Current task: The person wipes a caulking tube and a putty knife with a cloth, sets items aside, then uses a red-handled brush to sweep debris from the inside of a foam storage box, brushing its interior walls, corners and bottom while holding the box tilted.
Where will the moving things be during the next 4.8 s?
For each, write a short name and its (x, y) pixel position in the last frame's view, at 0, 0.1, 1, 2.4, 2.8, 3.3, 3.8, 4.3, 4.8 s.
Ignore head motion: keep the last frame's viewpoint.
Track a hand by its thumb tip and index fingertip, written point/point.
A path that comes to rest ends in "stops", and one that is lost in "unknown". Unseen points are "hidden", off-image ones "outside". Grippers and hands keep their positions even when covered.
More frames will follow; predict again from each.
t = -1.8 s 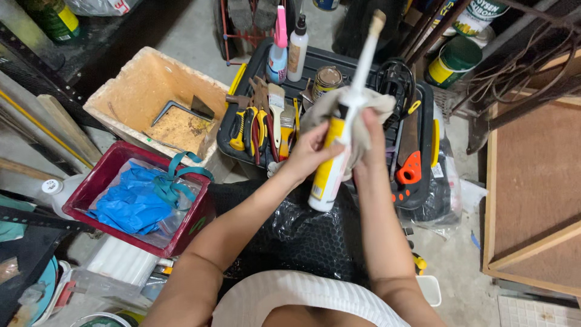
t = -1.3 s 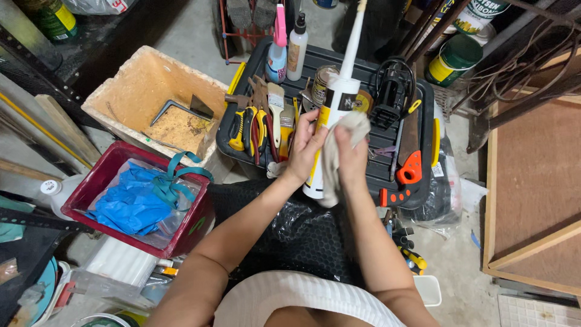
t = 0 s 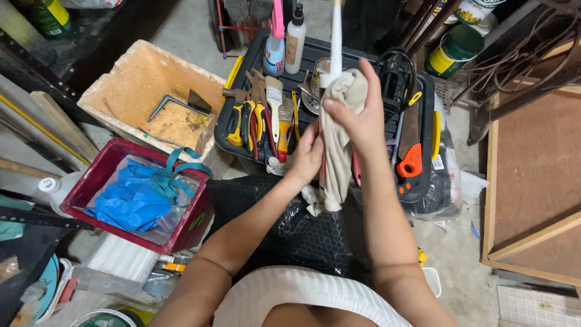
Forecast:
white and yellow caulking tube: (330, 104) (325, 102) (313, 114) (335, 155) (318, 166) (299, 111) (309, 135) stops
off-white cloth: (338, 132) (343, 125) (318, 175) (338, 139) (351, 163) (326, 173) (325, 181) (325, 174) (325, 174)
teal strap: (175, 176) (175, 176) (175, 176) (175, 176) (175, 176) (175, 176) (175, 176) (187, 165) (99, 179)
left hand: (324, 133)/(326, 118) (323, 125)/(330, 120) (332, 128)/(296, 106) (348, 159)/(336, 135) (334, 158)/(326, 139) (306, 122)/(289, 109) (293, 126)/(285, 118) (196, 168)/(190, 153) (115, 163)/(110, 160)
right hand: (331, 101)/(361, 62) (338, 88)/(348, 63) (330, 132)/(326, 126) (384, 115)/(363, 114) (374, 126)/(365, 125) (343, 137)/(358, 119) (327, 139)/(334, 122) (327, 145)/(339, 121) (318, 136)/(324, 118)

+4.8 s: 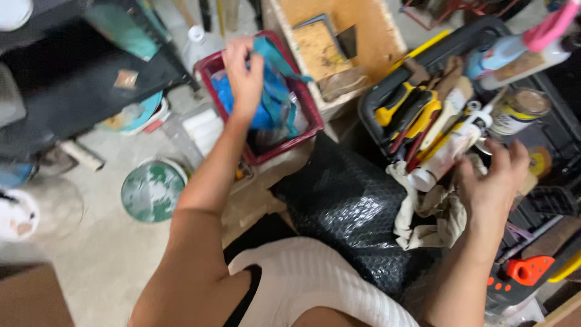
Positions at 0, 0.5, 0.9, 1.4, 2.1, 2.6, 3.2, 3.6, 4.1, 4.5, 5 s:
dark red plastic bin: (261, 100) (261, 100) (250, 93) (225, 110) (206, 121) stops
teal strap: (271, 68) (230, 113) (194, 117) stops
stained foam box: (334, 41) (334, 41) (334, 41) (334, 41) (334, 41) (310, 37) (280, 52) stops
clear zip bag with yellow seal: (343, 84) (343, 84) (343, 84) (343, 84) (343, 84) (343, 84) (343, 84) (303, 97) (305, 84) (271, 96) (217, 115)
left hand: (258, 54)/(256, 49) (227, 100)/(221, 78) (263, 170)/(258, 151) (237, 177)/(235, 173) (253, 125)/(248, 120) (292, 100)/(298, 96) (261, 115)/(267, 117) (298, 119)/(302, 117) (299, 62)/(303, 62) unknown
right hand: (461, 161)/(486, 148) (306, 109)/(311, 103) (306, 119)/(315, 111) (287, 136)/(284, 123) (280, 136)/(288, 116) (307, 121)/(307, 110) (287, 140)/(277, 133) (342, 124)/(332, 109) (362, 139)/(359, 125) (333, 118)/(331, 102) (325, 120)/(325, 108)

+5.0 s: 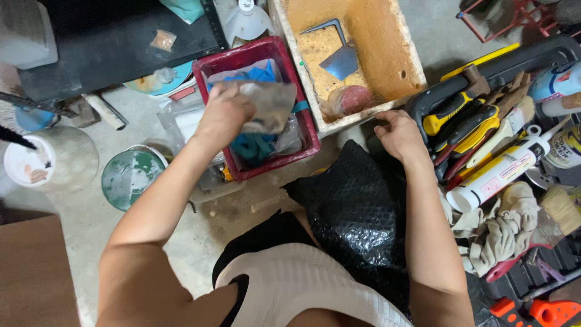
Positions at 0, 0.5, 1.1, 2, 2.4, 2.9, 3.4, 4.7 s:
clear zip bag with yellow seal: (265, 104) (226, 123) stops
knotted plastic bag with reddish contents: (350, 100) (350, 100) (350, 109) (347, 94) (365, 78) (341, 93) (322, 100) (262, 59)
coiled steel cable with red handles: (315, 66) (315, 66) (315, 66) (315, 66) (315, 66) hidden hidden (295, 71)
left hand: (250, 118)/(250, 116) (353, 84)/(350, 86) (339, 105)/(332, 102) (355, 83)/(351, 82) (374, 47)/(367, 46) (380, 41)/(371, 43) (340, 34)/(334, 29) (327, 83)/(323, 72)
right hand: (377, 129)/(378, 115) (423, 108)/(424, 91) (483, 123)/(482, 104) (463, 126)/(466, 109) (440, 122)/(444, 105) (356, 137)/(387, 70) (328, 124)/(341, 85) (432, 94)/(443, 59)

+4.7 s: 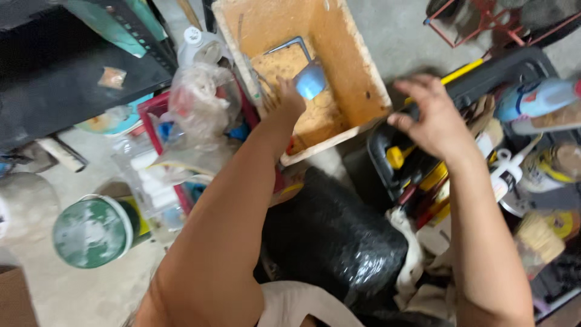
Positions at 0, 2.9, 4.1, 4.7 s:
coiled steel cable with red handles: (263, 89) outside outside outside
left hand: (297, 100)/(292, 88) outside (337, 41)/(329, 32) (296, 106)/(291, 105)
right hand: (393, 120)/(400, 83) outside (420, 166)/(439, 132) (404, 117)/(408, 93)

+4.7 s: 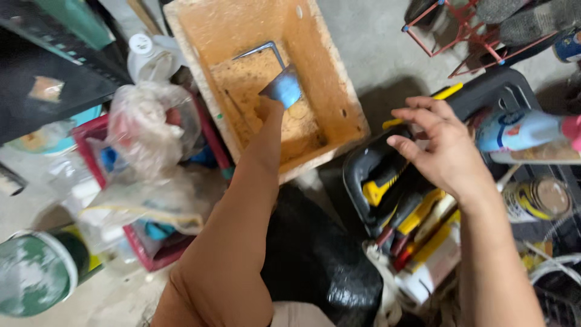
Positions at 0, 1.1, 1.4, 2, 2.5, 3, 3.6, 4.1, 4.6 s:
off-white cloth: (395, 295) (395, 295) (395, 295) (547, 305) outside outside outside outside outside
wide metal putty knife: (282, 89) (315, 30) (405, 118) (446, 256) (493, 275) (508, 279) (530, 284) (497, 272) (505, 303)
left hand: (279, 113)/(273, 111) (292, 13)/(282, 10) (372, 96)/(362, 98) (473, 227)/(463, 218) (499, 245)/(492, 238) (514, 261)/(515, 259) (483, 271)/(491, 282) (461, 259)/(472, 275) (467, 292)/(479, 306)
right hand: (393, 144)/(397, 115) (558, 235)/(577, 217) (517, 288)/(548, 287) (502, 269)/(531, 264) (527, 275)/(556, 270) (547, 292)/outside outside (488, 274)/(498, 273) (506, 270)/(511, 263)

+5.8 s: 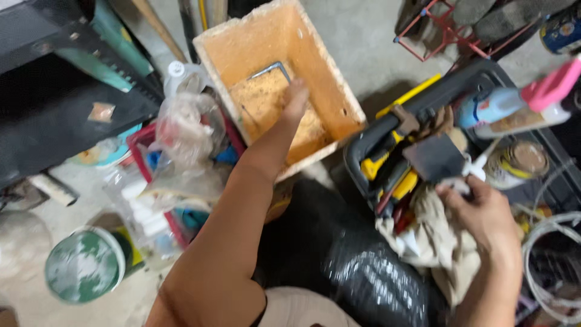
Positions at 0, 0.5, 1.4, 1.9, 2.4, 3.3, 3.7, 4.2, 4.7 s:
off-white cloth: (438, 232) (434, 224) (454, 234) (511, 260) (494, 250) (531, 251) (460, 255) (438, 262) (435, 229)
blue-grey metal shelf brackets: (279, 65) (270, 67) (289, 47) (520, 204) (574, 272) (559, 295) outside (573, 285) (474, 221)
left hand: (307, 82)/(309, 76) (306, 102)/(294, 93) (294, 77)/(293, 65) (410, 195)/(413, 183) (439, 247)/(453, 236) (432, 252)/(445, 232) (438, 243)/(459, 220) (483, 227)/(480, 228) (447, 150)/(444, 155)
right hand: (443, 192)/(448, 192) (455, 239)/(454, 226) (471, 208)/(469, 199) (529, 245)/(546, 230) (502, 229)/(523, 229) (564, 246)/outside (476, 246)/(504, 244) (432, 257)/(463, 254) (481, 249)/(488, 247)

